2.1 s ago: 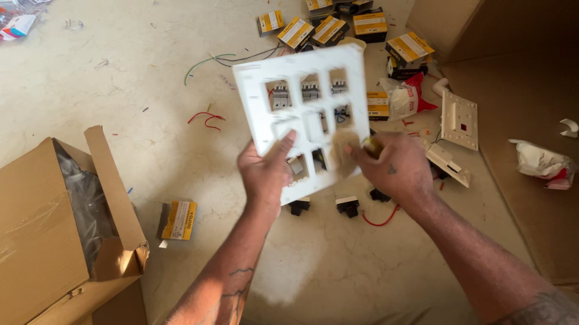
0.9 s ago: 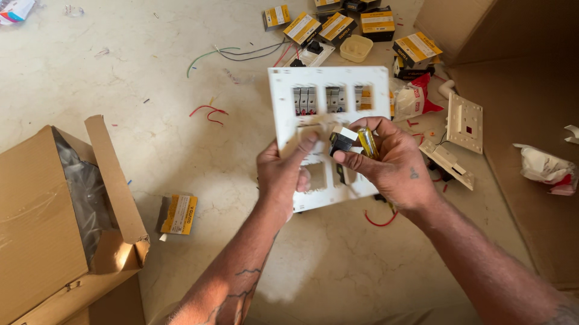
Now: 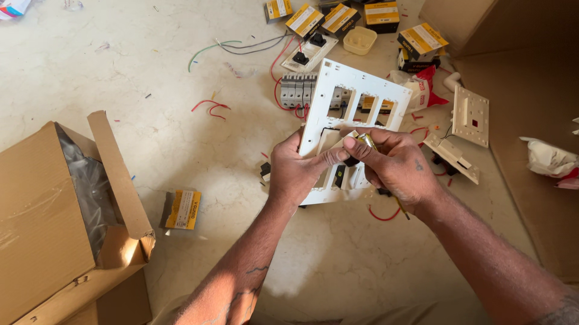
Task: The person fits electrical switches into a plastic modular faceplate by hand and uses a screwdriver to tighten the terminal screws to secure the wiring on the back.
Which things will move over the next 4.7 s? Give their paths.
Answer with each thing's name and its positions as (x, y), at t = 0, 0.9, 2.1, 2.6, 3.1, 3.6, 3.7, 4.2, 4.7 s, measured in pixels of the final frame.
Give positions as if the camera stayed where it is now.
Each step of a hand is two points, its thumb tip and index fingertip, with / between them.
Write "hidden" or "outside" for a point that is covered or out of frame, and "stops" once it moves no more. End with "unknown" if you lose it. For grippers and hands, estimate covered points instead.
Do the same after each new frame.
white modular faceplate: (348, 135) (339, 125) (329, 116) (354, 92) (359, 88) (355, 73) (364, 72) (366, 82) (364, 66)
yellow tester screwdriver: (375, 158) (384, 131) (388, 129) (405, 105) (402, 97) (401, 88) (417, 86) (402, 88) (399, 74)
white and black switch module: (348, 150) (357, 146) (354, 114) (372, 96) (371, 87) (368, 74) (378, 73) (379, 82) (377, 67)
left hand: (344, 151)/(333, 133) (313, 110)/(317, 126) (319, 110)/(314, 119) (319, 97)/(314, 106) (334, 89)/(328, 97) (323, 79)/(319, 88) (314, 81)/(308, 90) (334, 79)/(328, 89) (322, 63)/(317, 75)
right hand: (349, 141)/(341, 139) (360, 127)/(368, 147) (369, 117)/(372, 115) (360, 110)/(372, 114) (362, 99)/(381, 105) (356, 90)/(384, 83) (355, 93)/(381, 82) (370, 94)/(375, 96) (361, 79)/(371, 88)

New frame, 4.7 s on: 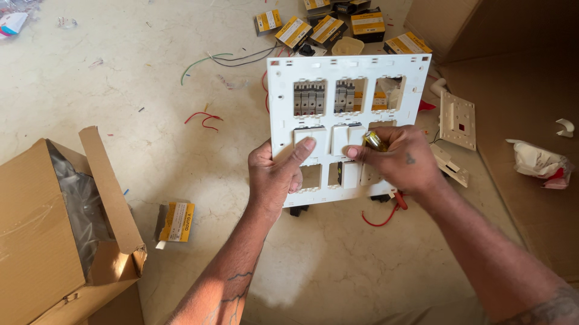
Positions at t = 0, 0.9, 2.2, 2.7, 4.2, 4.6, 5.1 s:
white modular faceplate: (345, 137) (345, 148) (328, 146) (365, 139) (309, 125) (305, 117) (316, 116)
yellow tester screwdriver: (376, 143) (379, 142) (357, 150) (392, 139) (409, 128) (424, 181) (402, 185)
white and black switch module: (356, 136) (357, 150) (339, 145) (375, 135) (320, 124) (317, 113) (327, 114)
white and black switch module: (381, 198) (381, 198) (381, 198) (381, 198) (381, 198) (380, 186) (376, 192)
left hand: (306, 139)/(303, 145) (319, 150)/(315, 146) (296, 135)/(295, 139) (307, 146)/(318, 143) (264, 118)/(280, 133) (256, 114)/(274, 129) (258, 116)/(281, 131)
right hand: (343, 148)/(353, 152) (352, 134)/(363, 154) (327, 165)/(358, 171) (346, 150)/(367, 151) (383, 134)/(404, 142) (383, 197)/(398, 176) (376, 203)/(386, 179)

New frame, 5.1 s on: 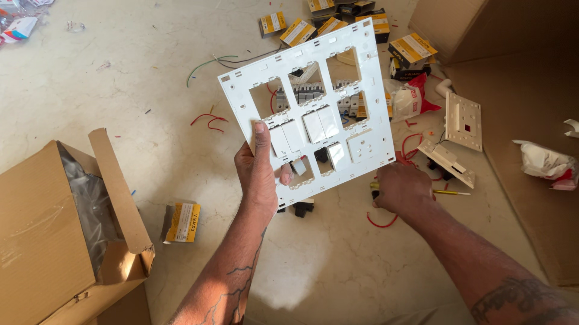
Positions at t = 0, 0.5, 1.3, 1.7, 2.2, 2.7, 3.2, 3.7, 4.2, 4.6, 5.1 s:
white modular faceplate: (317, 123) (317, 123) (312, 124) (322, 129) (326, 133) (326, 133) (363, 129) (352, 140) (312, 128) (327, 136) (316, 144)
yellow tester screwdriver: (403, 189) (399, 189) (403, 132) (397, 130) (394, 132) (399, 130) (413, 141) (408, 137) (403, 133) (400, 138) (370, 148)
white and black switch module: (327, 121) (329, 123) (324, 121) (334, 129) (338, 132) (337, 132) (342, 130) (347, 128) (323, 126) (338, 136) (326, 144)
white and black switch module: (377, 195) (372, 196) (376, 133) (364, 118) (367, 125) (367, 122) (366, 126) (365, 129) (364, 133) (366, 138) (347, 141)
left hand: (261, 123)/(283, 137) (262, 123)/(281, 136) (260, 122)/(279, 137) (272, 126)/(288, 139) (277, 127)/(292, 136) (276, 128)/(291, 137) (325, 157)/(326, 130) (333, 162)/(359, 149) (289, 136)/(285, 138) (297, 136)/(296, 141) (287, 144)/(286, 147)
right hand: (377, 206)/(387, 182) (372, 209)/(384, 177) (378, 146)/(382, 137) (362, 131)/(376, 123) (372, 127)/(373, 130) (370, 128)/(374, 116) (381, 125)/(390, 116) (386, 128)/(382, 121) (370, 133)/(379, 125) (364, 132)/(373, 131) (341, 152)/(361, 141)

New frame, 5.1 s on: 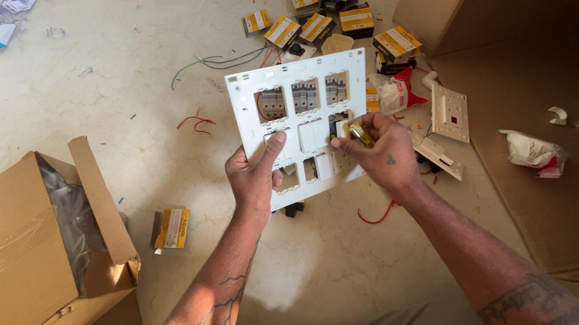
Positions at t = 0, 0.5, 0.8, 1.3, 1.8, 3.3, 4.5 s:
white modular faceplate: (308, 135) (318, 137) (318, 139) (325, 136) (325, 140) (316, 145) (272, 139)
yellow tester screwdriver: (364, 136) (372, 136) (374, 137) (396, 154) (395, 154) (389, 138) (343, 233)
white and black switch module: (319, 134) (328, 138) (328, 140) (336, 138) (335, 143) (326, 144) (283, 136)
white and black switch module: (340, 130) (346, 129) (346, 131) (353, 134) (355, 139) (345, 139) (295, 128)
white and black switch module: (294, 209) (294, 209) (294, 209) (294, 209) (294, 209) (294, 209) (301, 219)
left hand: (279, 136)/(278, 140) (292, 139)/(291, 140) (290, 141)/(289, 142) (294, 140)/(293, 143) (297, 144)/(294, 147) (283, 142)/(279, 144) (247, 142)/(244, 143)
right hand: (334, 142)/(354, 130) (339, 140)/(362, 131) (339, 140)/(357, 136) (355, 132)/(378, 115) (355, 133)/(375, 122) (346, 154)/(366, 127) (318, 250)/(303, 227)

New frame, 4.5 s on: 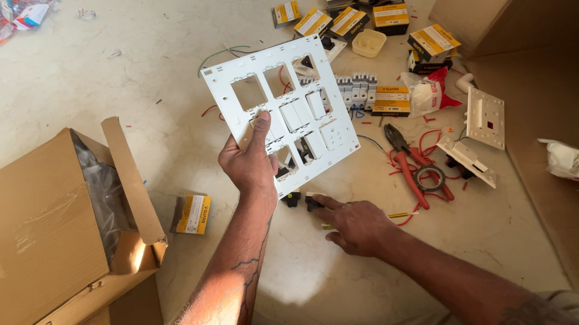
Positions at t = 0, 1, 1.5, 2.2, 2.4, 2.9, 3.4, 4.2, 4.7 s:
white modular faceplate: (291, 116) (300, 120) (295, 121) (304, 126) (315, 125) (335, 130) (338, 133) stops
yellow tester screwdriver: (355, 222) (372, 219) (355, 186) (396, 137) (412, 134) (411, 137) (406, 139) (404, 142) (412, 144)
white and black switch module: (302, 113) (310, 117) (307, 117) (317, 122) (327, 123) (346, 128) (349, 133) (353, 136) (351, 137)
white and black switch module: (316, 106) (325, 111) (319, 110) (330, 116) (342, 117) (365, 124) (367, 129) (370, 132) (371, 134)
white and black switch module: (314, 202) (342, 224) (334, 204) (357, 143) (372, 125) (382, 118) (381, 128) (383, 131) (385, 131)
left hand: (265, 116)/(262, 118) (275, 120)/(272, 123) (262, 120)/(267, 125) (262, 120)/(277, 133) (268, 119)/(283, 130) (286, 121)/(297, 132) (293, 123)/(304, 139) (298, 126)/(307, 145) (293, 128)/(304, 140)
right hand: (328, 237)/(314, 213) (341, 240)/(349, 212) (340, 207)/(349, 193) (369, 146)/(376, 149) (381, 129)/(387, 130) (380, 132)/(393, 122) (372, 140)/(389, 129) (373, 144)/(388, 138) (380, 139)/(393, 130)

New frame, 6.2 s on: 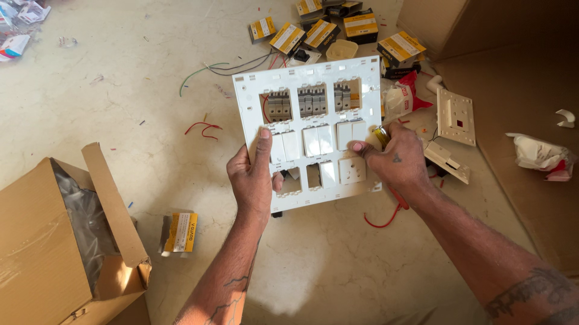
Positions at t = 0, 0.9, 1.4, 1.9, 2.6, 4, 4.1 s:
white modular faceplate: (315, 139) (326, 148) (318, 148) (318, 153) (314, 150) (313, 149) (302, 139)
yellow tester screwdriver: (383, 138) (391, 133) (378, 145) (385, 157) (375, 146) stops
white and black switch module: (325, 140) (336, 149) (327, 148) (326, 153) (322, 152) (322, 148) (312, 139)
white and black switch module: (344, 135) (354, 148) (344, 148) (342, 154) (340, 151) (340, 146) (330, 134)
white and black switch module: (359, 133) (369, 147) (359, 146) (358, 153) (356, 150) (354, 143) (343, 131)
left hand: (266, 131)/(273, 154) (276, 133)/(287, 150) (271, 129)/(281, 143) (274, 132)/(283, 148) (271, 131)/(280, 145) (262, 135)/(277, 149) (249, 131)/(265, 146)
right hand: (352, 144)/(380, 143) (363, 128)/(372, 150) (350, 157)/(359, 146) (355, 138)/(359, 155) (348, 157)/(359, 153) (341, 164)/(352, 141) (343, 158)/(356, 138)

